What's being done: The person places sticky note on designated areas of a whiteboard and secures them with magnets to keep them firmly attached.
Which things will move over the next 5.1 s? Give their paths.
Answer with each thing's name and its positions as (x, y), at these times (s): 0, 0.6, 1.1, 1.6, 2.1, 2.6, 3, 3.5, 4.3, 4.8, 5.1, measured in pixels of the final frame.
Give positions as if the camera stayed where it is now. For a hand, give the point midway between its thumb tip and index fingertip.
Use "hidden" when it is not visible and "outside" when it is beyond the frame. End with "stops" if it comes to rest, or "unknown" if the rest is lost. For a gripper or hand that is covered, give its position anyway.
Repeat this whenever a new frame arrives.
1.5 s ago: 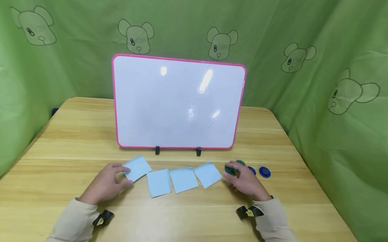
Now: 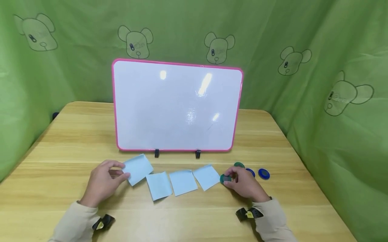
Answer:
light blue sticky note: (138, 169) (134, 167) (132, 161) (133, 154) (132, 150) (134, 145) (134, 142) (135, 139) (139, 134) (141, 129) (141, 127)
round green magnet: (226, 179) (227, 177) (224, 171) (221, 160) (214, 150) (210, 146) (209, 141) (205, 137) (200, 130) (196, 126) (195, 123)
left hand: (138, 170) (134, 167) (133, 157) (134, 150) (133, 148) (135, 144) (136, 140) (136, 137) (141, 131) (141, 127) (142, 125)
right hand: (233, 178) (234, 174) (232, 169) (227, 160) (225, 151) (221, 146) (220, 142) (217, 136) (212, 130) (209, 125) (208, 123)

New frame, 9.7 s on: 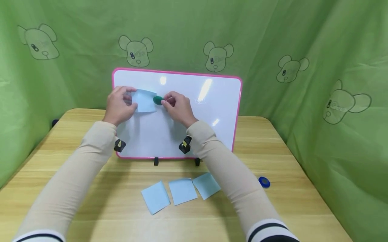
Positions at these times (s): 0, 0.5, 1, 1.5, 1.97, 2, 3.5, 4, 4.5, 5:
round green magnet: (158, 100) (155, 97) (152, 93) stops
right hand: (173, 102) (170, 99) (167, 95) (168, 93) (167, 91) (167, 91) (169, 92) (172, 95) (177, 100) (187, 107)

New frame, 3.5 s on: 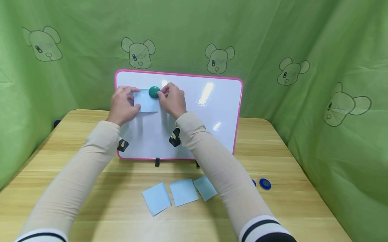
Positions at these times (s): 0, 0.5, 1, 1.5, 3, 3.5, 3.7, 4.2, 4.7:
left hand: (149, 99) (149, 99) (149, 101) (148, 106) (154, 139) (160, 154) (161, 160) (164, 174) (167, 182)
right hand: (171, 93) (173, 97) (179, 102) (189, 108) (225, 141) (235, 153) (238, 155) (244, 163) (246, 168)

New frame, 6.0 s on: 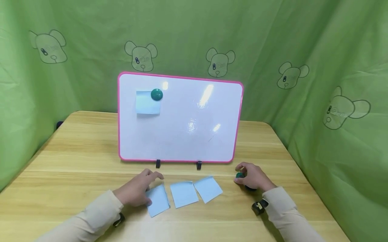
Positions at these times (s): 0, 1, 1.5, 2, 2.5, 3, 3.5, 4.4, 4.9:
light blue sticky note: (158, 200) (158, 194) (158, 194) (158, 195) (159, 195) (157, 194) (157, 192) (158, 183) (160, 179)
round green magnet: (241, 177) (241, 177) (241, 176) (240, 176) (241, 175) (241, 174) (243, 175) (242, 171) (241, 169)
left hand: (168, 189) (170, 192) (172, 192) (169, 195) (170, 196) (165, 188) (164, 183) (166, 175) (167, 173)
right hand: (244, 174) (244, 174) (244, 175) (243, 175) (243, 174) (245, 172) (247, 171) (248, 168) (247, 165)

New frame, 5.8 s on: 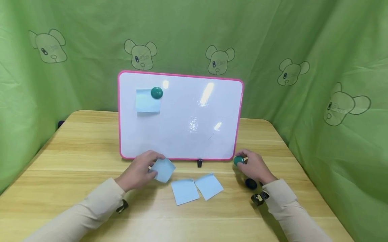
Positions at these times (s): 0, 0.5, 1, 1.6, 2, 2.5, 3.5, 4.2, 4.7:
light blue sticky note: (163, 170) (166, 165) (167, 161) (169, 156) (170, 152) (171, 149) (174, 140) (177, 135) (179, 130)
round green magnet: (238, 161) (237, 159) (233, 156) (231, 153) (229, 150) (227, 147) (220, 138) (217, 134) (213, 129)
left hand: (170, 164) (172, 160) (174, 156) (176, 152) (177, 149) (178, 145) (181, 137) (183, 132) (186, 128)
right hand: (245, 158) (244, 156) (241, 154) (238, 152) (236, 150) (234, 147) (228, 138) (225, 133) (222, 128)

